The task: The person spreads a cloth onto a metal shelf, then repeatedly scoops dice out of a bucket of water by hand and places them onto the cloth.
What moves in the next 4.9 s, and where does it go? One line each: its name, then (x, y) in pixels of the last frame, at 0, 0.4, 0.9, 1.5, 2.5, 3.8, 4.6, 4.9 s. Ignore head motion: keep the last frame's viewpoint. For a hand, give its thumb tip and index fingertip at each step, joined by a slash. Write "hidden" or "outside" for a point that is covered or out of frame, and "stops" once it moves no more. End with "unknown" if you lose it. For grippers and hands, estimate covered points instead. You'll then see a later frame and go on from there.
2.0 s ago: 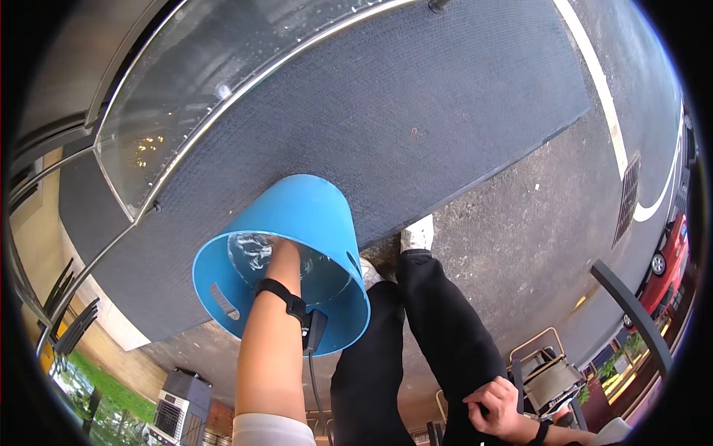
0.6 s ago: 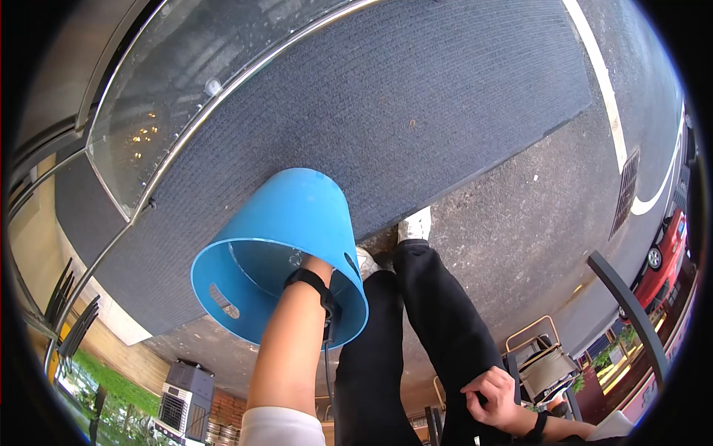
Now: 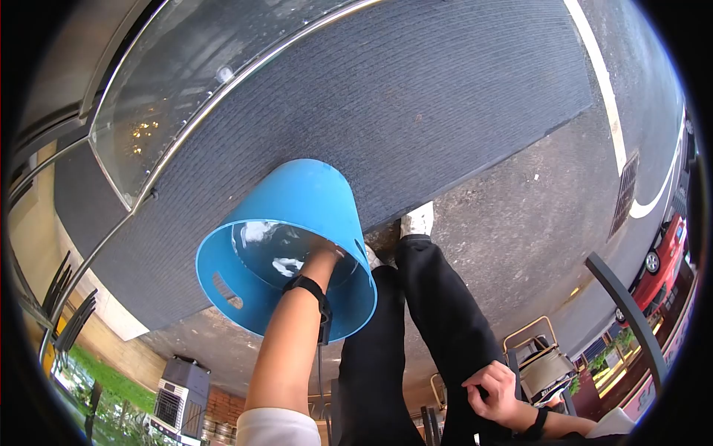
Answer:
handful of white dice: hidden hidden hidden hidden (300, 302) outside hidden hidden
left hand: (341, 214)/(327, 212) (343, 216)/(331, 216) (348, 214)/(338, 217) (352, 213)/(345, 218) (286, 280)/(298, 300) outside unknown
right hand: (473, 387)/(469, 388) (472, 387)/(468, 388) (472, 385)/(468, 386) (473, 384)/(470, 385) (447, 398)/(446, 398) (448, 392)/(450, 388) (508, 399)/(507, 385) (527, 382)/(522, 374)

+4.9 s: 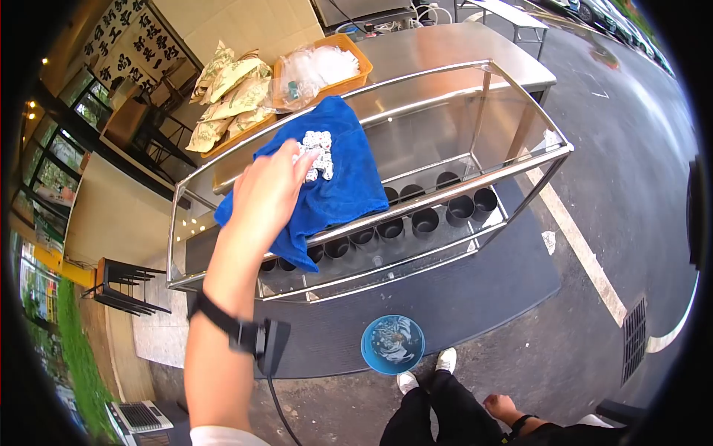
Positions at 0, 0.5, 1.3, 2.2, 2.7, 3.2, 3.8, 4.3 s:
left hand: (315, 155)/(290, 162) (334, 158)/(315, 138) (407, 345)/(401, 339) (412, 346)/(404, 339) (423, 344)/(417, 341) stops
right hand: (485, 403)/(485, 404) (496, 410)/(496, 412) (445, 409)/(445, 408) (447, 399)/(446, 398) (447, 398)/(445, 396) stops

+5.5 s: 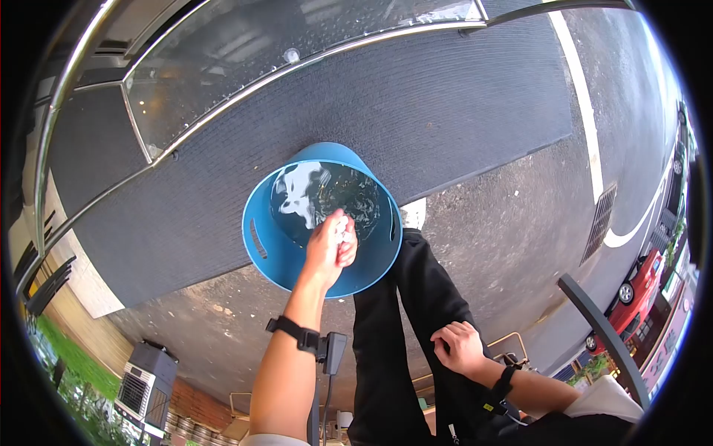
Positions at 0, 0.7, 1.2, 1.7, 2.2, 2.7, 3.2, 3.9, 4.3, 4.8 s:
handful of white dice: (343, 233) (288, 301) hidden hidden hidden hidden hidden hidden hidden hidden
left hand: (338, 209)/(347, 232) (263, 256)/(288, 293) (343, 227)/(334, 245) (336, 263)/(322, 280) unknown
right hand: (438, 341)/(438, 341) (431, 348)/(431, 348) (437, 348)/(437, 347) (436, 347)/(437, 345) (471, 370)/(469, 363) (494, 370)/(489, 365) (484, 376)/(479, 369) (492, 379)/(485, 374) (499, 359)/(492, 355) (501, 363)/(494, 359)

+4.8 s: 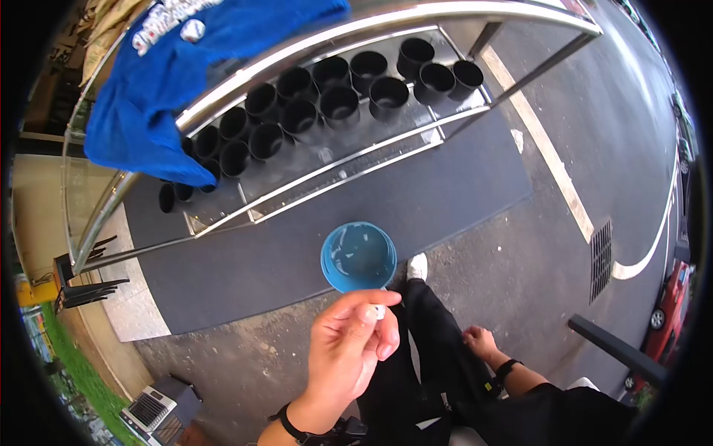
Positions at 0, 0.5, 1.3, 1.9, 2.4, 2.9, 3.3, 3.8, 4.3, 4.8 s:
white die with colored pips: (378, 311) (393, 344) (377, 366) hidden hidden hidden hidden hidden hidden hidden
left hand: (357, 308)/(393, 298) (379, 347)/(405, 323) (310, 367)/(385, 372) (360, 271)/(365, 275) (352, 263)/(352, 265) (357, 255)/(361, 260) stops
right hand: (468, 336)/(465, 336) (463, 340)/(460, 339) (463, 341)/(459, 342) (438, 345)/(437, 343) (439, 335)/(438, 334) (439, 331)/(438, 330) stops

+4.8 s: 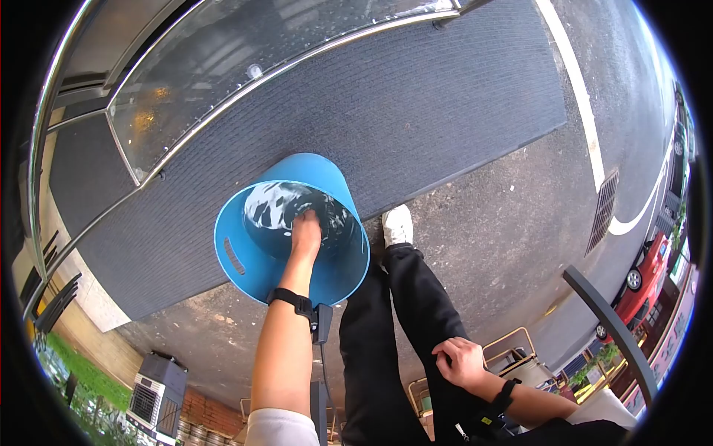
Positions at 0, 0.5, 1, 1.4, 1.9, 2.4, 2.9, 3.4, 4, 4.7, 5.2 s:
white die with colored pips: hidden hidden (289, 275) (344, 427) (339, 444) (300, 440) hidden hidden hidden hidden hidden
left hand: (309, 211)/(317, 219) (298, 202)/(308, 221) (277, 267)/(297, 278) (356, 433)/(348, 420) (361, 445)/(333, 442) outside/(322, 437) (306, 374)/(301, 362) unknown
right hand: (441, 354)/(440, 354) (441, 354)/(439, 353) (434, 360)/(433, 360) (429, 365)/(429, 365) (428, 367)/(428, 366) (427, 367)/(428, 366) (434, 377)/(431, 372) (491, 371)/(489, 360) (507, 365)/(501, 360) (498, 369)/(495, 362) (490, 378)/(490, 371)

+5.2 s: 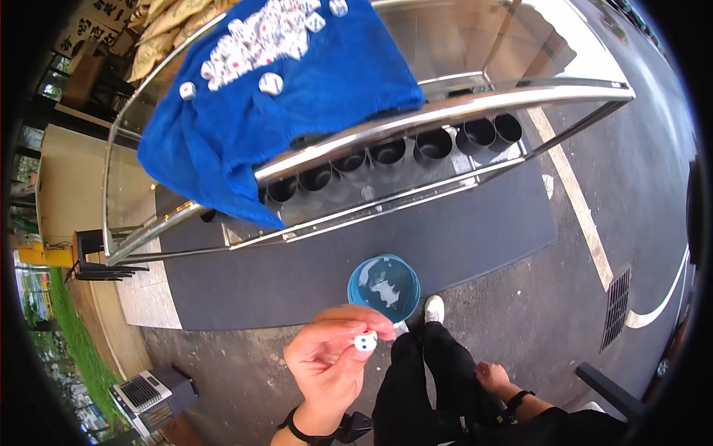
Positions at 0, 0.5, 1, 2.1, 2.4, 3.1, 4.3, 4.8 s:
white die with colored pips: (365, 341) (393, 293) hidden hidden hidden hidden hidden hidden
left hand: (368, 349)/(353, 321) (388, 293)/(393, 286) (380, 289)/(382, 292) (387, 286)/(391, 293) (387, 283)/(389, 289) (388, 287)/(391, 292) (388, 279)/(389, 288) (390, 286)/(393, 284)
right hand: (476, 372)/(477, 372) (453, 374)/(452, 373) (441, 380)/(440, 379) stops

